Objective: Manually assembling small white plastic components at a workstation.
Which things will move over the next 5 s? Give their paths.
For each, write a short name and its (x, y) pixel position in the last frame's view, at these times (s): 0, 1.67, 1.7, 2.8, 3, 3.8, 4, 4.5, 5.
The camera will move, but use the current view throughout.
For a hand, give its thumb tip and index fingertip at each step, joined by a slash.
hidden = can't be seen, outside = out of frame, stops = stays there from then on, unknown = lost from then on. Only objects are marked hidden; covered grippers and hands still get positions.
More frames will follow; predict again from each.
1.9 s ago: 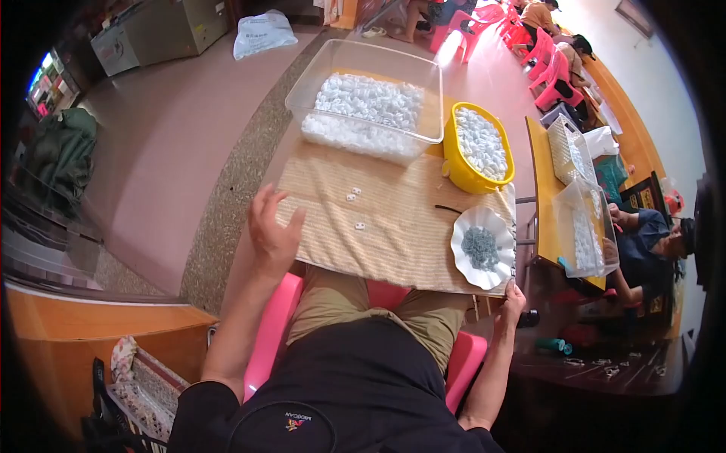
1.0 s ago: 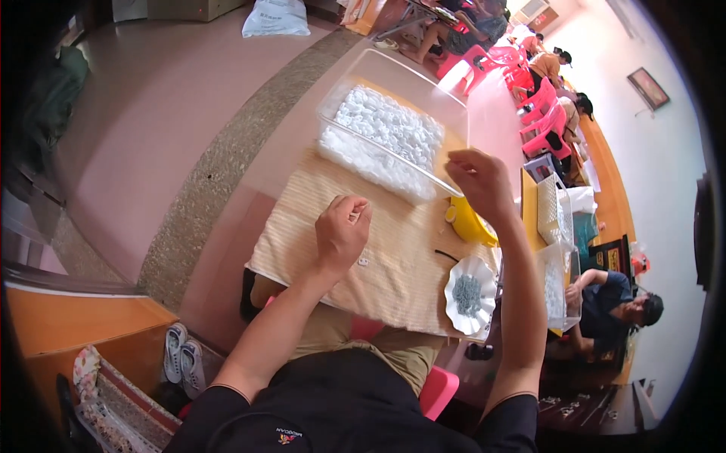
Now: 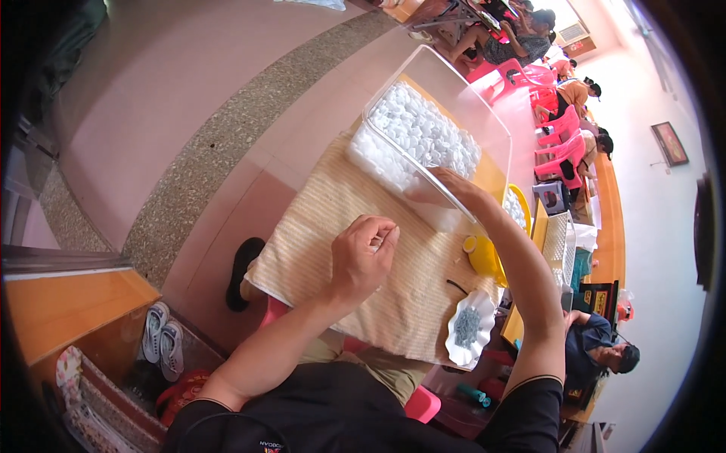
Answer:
handful of white plastic parts: hidden (428, 226) (421, 230) (386, 260) (391, 263) (391, 263) (395, 264) stops
left hand: (395, 230)/(391, 228) (373, 212)/(371, 214) (374, 212)/(372, 214) (378, 212)/(375, 214) (381, 214)/(377, 216) (397, 232)/(386, 222) (405, 249)/(398, 229) (411, 267)/(407, 242) (417, 264)/(410, 243)
right hand: (409, 197)/(414, 186) (408, 242)/(412, 240) (404, 243)/(409, 240) (390, 273)/(397, 252) (402, 276)/(409, 256) (399, 303)/(407, 295) stops

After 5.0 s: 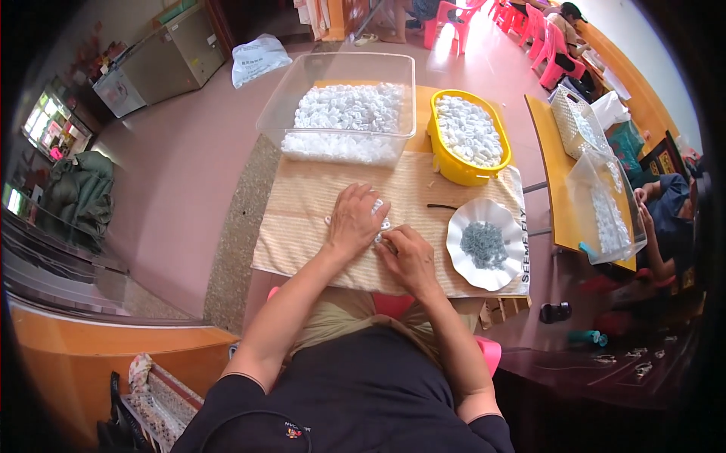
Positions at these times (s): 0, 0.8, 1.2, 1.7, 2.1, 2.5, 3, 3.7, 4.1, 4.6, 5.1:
handful of white plastic parts: (379, 215) (377, 220) (390, 213) (396, 210) (390, 216) (384, 210) stops
small white plastic part: hidden hidden hidden hidden hidden hidden hidden hidden (364, 217) (390, 226) (388, 228)
left hand: (385, 206)/(375, 193) (365, 205)/(356, 195) (389, 198)/(381, 192) (394, 190)/(390, 193) (383, 191)/(384, 199) (374, 206)/(374, 201) (375, 210)/(372, 203) (374, 211)/(372, 203) (375, 213)/(373, 206) (385, 229)/(389, 224) (386, 232)/(391, 225)
right hand: (383, 245)/(388, 237) (386, 243)/(390, 237) (387, 243)/(390, 237) (383, 247)/(389, 236) (386, 243)/(395, 235) (396, 240)/(401, 233) (403, 240)/(405, 230) (394, 237)/(398, 229) (399, 231)/(400, 225) (396, 224)/(391, 225) (395, 227)/(390, 231)

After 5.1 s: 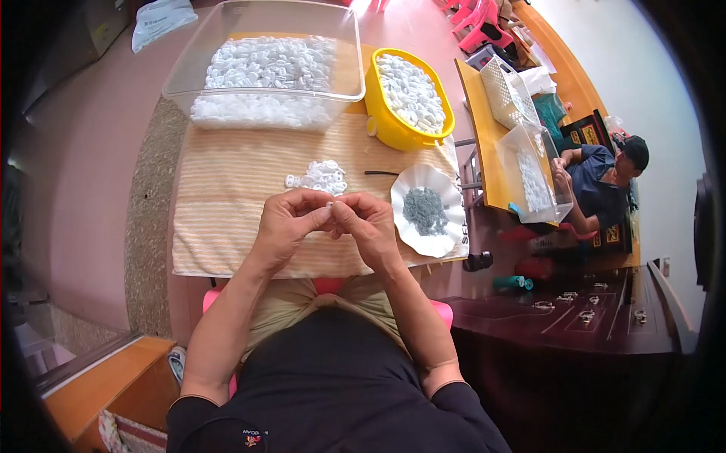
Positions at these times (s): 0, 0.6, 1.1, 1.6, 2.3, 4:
right hand: (339, 204)/(332, 207) (412, 236)/(411, 231) (439, 242)/(443, 235) (432, 243)/(434, 239) (418, 228)/(420, 221) (419, 226)/(420, 225)

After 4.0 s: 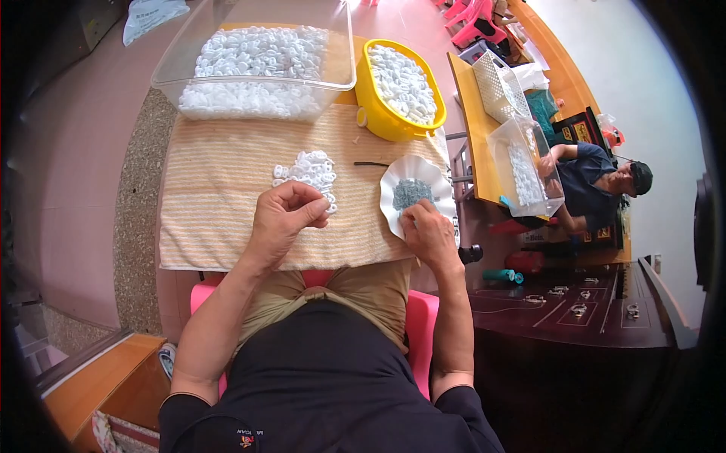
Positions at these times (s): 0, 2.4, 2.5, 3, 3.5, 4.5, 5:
right hand: (409, 218)/(410, 217) (424, 206)/(425, 201) (424, 205)/(425, 202) (406, 207)/(416, 186) (411, 205)/(412, 194) (426, 175)/(426, 166) (430, 178)/(429, 167)

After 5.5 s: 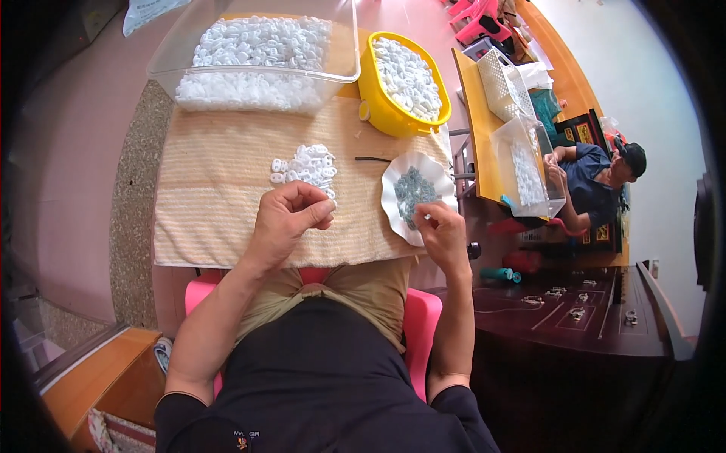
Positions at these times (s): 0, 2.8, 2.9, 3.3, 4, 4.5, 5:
small white plastic part: (332, 203) (338, 208) (337, 208) (340, 210) (345, 211) (348, 217) (354, 229)
tiny metal spring: hidden (400, 205) (400, 205) (409, 197) (349, 207) (351, 212) (357, 221)
left hand: (329, 204)/(327, 203) (336, 210)/(332, 208) (336, 210)/(332, 208) (337, 213)/(340, 208) (340, 213)/(340, 211) (346, 220)/(343, 217) (351, 236)/(345, 231)
right hand: (419, 217)/(419, 208) (403, 206)/(407, 202) (403, 206)/(407, 203) (410, 200)/(416, 198) (355, 206)/(369, 203) (359, 211)/(368, 208) (360, 220)/(364, 216)

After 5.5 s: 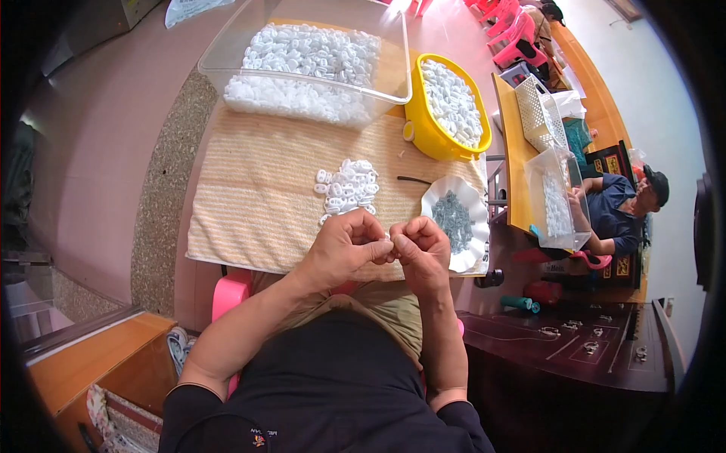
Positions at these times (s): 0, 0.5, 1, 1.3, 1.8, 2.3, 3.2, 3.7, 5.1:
small white plastic part: (388, 239) (387, 238) (385, 238) (385, 238) (385, 240) (385, 240) (380, 234) (379, 236) (370, 221)
tiny metal spring: (392, 236) (393, 236) (392, 237) (392, 237) (391, 238) (390, 240) (384, 236) (383, 238) (371, 220)
left hand: (389, 245)/(384, 241) (388, 242)/(381, 239) (387, 241)/(376, 238) (387, 242)/(377, 238) (388, 247)/(372, 244) (387, 247)/(370, 244) (380, 239)/(362, 238) (382, 242)/(364, 238) (374, 225)/(359, 229)
right hand: (397, 237)/(408, 234) (400, 237)/(411, 236) (400, 238)/(412, 238) (399, 239)/(413, 239) (397, 241)/(408, 239) (394, 242)/(405, 237) (393, 238)/(389, 234) (391, 242)/(387, 245) (401, 221)/(405, 218)

